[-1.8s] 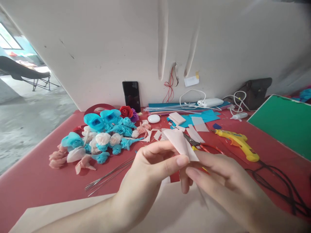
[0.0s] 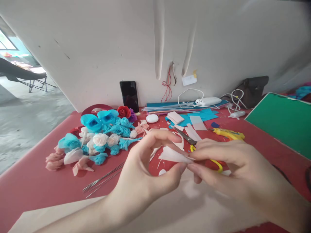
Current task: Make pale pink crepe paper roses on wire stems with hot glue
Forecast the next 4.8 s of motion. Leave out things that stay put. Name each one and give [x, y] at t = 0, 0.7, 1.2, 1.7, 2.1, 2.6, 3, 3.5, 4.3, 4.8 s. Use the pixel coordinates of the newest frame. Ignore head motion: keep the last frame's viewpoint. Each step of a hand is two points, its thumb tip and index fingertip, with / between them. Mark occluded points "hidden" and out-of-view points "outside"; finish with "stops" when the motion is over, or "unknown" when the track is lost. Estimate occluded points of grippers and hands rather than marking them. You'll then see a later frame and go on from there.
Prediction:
pale pink crepe paper rosebud on wire stem: [174, 155] [175, 164] [175, 159] [169, 152] [168, 153] [157, 137] [147, 129] [148, 133] [149, 134] [151, 135]
yellow hot glue gun: [232, 135] [232, 135] [232, 135] [232, 135] [247, 138] hidden hidden hidden hidden hidden
left hand: [185, 161]/[179, 146] [188, 169]/[187, 172] [181, 163]/[185, 166] [179, 152]/[173, 157] [175, 153]/[172, 155] [166, 137]/[164, 141] [151, 129]/[151, 132] [153, 132]/[155, 136] [152, 132]/[154, 136] [153, 134]/[154, 140]
right hand: [185, 165]/[198, 183] [193, 168]/[190, 176] [190, 161]/[185, 169] [219, 125]/[218, 119] [236, 138]/[236, 135] [238, 138]/[243, 134] [199, 137]/[213, 134] [200, 140]/[213, 140] [201, 140]/[214, 141] [201, 142]/[217, 142]

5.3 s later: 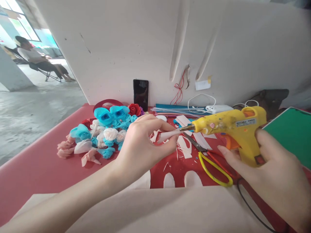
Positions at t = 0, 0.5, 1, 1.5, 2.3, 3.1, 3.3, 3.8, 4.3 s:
pale pink crepe paper rosebud on wire stem: [168, 135] [168, 136] [170, 136] [168, 137] [168, 136] [168, 136] [168, 135] [173, 141] [191, 164]
yellow hot glue gun: [238, 126] [241, 125] [243, 125] [237, 126] [248, 123] [251, 122] [251, 120] [238, 138] [244, 147]
left hand: [173, 135]/[173, 140] [174, 136]/[173, 140] [171, 135]/[170, 140] [171, 136]/[173, 141] [173, 136]/[174, 141] [174, 136]/[175, 140] [174, 134]/[173, 140] [174, 143]/[175, 145] [191, 166]/[197, 176]
right hand: [221, 147]/[235, 147] [223, 149]/[238, 148] [222, 149]/[237, 148] [220, 150]/[236, 149] [225, 146]/[245, 149] [229, 148]/[251, 150] [229, 147]/[251, 146] [229, 137]/[230, 145] [269, 143]/[253, 138]

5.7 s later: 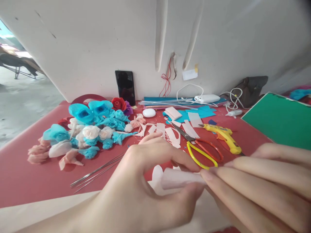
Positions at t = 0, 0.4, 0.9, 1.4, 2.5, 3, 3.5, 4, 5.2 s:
pale pink crepe paper rosebud on wire stem: [180, 179] [181, 182] [180, 179] [180, 178] [180, 149] [180, 147] [178, 156] [193, 168] [187, 157]
left hand: [192, 183]/[205, 179] [197, 183]/[207, 187] [203, 186]/[209, 188] [194, 174]/[200, 172] [161, 121]/[160, 130] [185, 158]/[186, 146] [174, 161]/[192, 157] [186, 169]/[195, 165] [177, 167]/[188, 172]
right hand: [218, 189]/[204, 183] [212, 186]/[206, 173] [212, 192]/[204, 179] [217, 187]/[206, 181] [201, 149]/[200, 155] [203, 153]/[200, 154] [200, 152]/[191, 154] [190, 166]/[187, 164] [195, 167]/[204, 174]

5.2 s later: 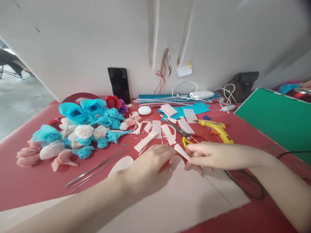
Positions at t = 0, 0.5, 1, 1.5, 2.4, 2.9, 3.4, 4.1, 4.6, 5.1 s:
pale pink crepe paper rosebud on wire stem: [181, 151] [184, 150] [187, 149] [187, 131] [197, 137] [195, 136] [191, 131] [185, 127] [187, 127] [189, 123]
pale pink crepe paper petal: [176, 161] [182, 163] [187, 161] [184, 159] hidden [202, 121] [201, 121] [195, 120] [197, 119] [194, 121]
left hand: [172, 162]/[183, 166] [176, 162]/[188, 162] [180, 163]/[187, 166] [178, 152]/[178, 159] [196, 133]/[205, 127] [194, 141]/[205, 126] [196, 135]/[203, 126] [191, 130]/[196, 123] [198, 134]/[210, 120] [172, 130]/[187, 120]
right hand: [189, 161]/[198, 167] [191, 159]/[198, 165] [196, 160]/[208, 162] [191, 140]/[196, 146] [193, 141]/[191, 139] [193, 142]/[189, 142] [190, 144]/[190, 145] [189, 142]/[180, 144] [189, 142]/[186, 154] [195, 139]/[195, 154]

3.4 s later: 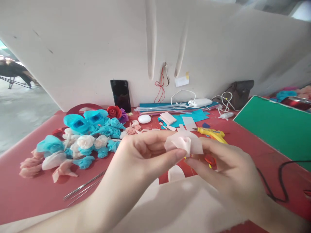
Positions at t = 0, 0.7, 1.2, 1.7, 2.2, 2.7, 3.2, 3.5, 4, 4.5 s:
pale pink crepe paper rosebud on wire stem: [184, 144] [179, 140] [180, 140] [183, 136] [182, 138] [182, 138] [176, 155] [175, 160] [177, 171] [193, 175]
pale pink crepe paper petal: [187, 140] [184, 137] [185, 137] [184, 137] [183, 138] [184, 138] [183, 154] [182, 160] [183, 172] [196, 175]
left hand: [187, 149]/[193, 141] [184, 144]/[188, 137] [189, 148]/[198, 136] [168, 142]/[182, 133] [179, 149]/[194, 150] [181, 153]/[194, 154] [186, 172]/[187, 171] [185, 173]/[186, 171] [181, 173]/[194, 169] [176, 175]/[196, 185]
right hand: [184, 156]/[184, 157] [183, 155]/[176, 156] [183, 154]/[181, 166] [188, 151]/[189, 166] [187, 152]/[185, 161] [186, 150]/[185, 161] [185, 167]/[190, 182] [184, 172]/[186, 185] [199, 176]/[202, 187] [200, 179]/[220, 195]

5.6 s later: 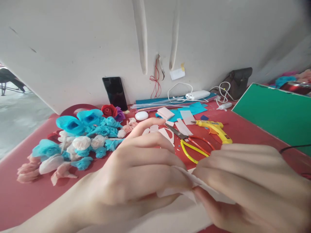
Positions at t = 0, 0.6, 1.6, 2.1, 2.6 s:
pale pink crepe paper rosebud on wire stem: [180, 188] [177, 186] [162, 154] [163, 143] [160, 142]
pale pink crepe paper petal: [192, 183] [193, 181] [173, 148] [172, 139] [168, 138]
left hand: [178, 182]/[196, 197] [176, 178]/[193, 194] [170, 149]/[175, 156] [168, 143]/[170, 147] [161, 140]/[169, 146]
right hand: [200, 185]/[206, 198] [198, 182]/[206, 195] [227, 158]/[227, 170] unknown

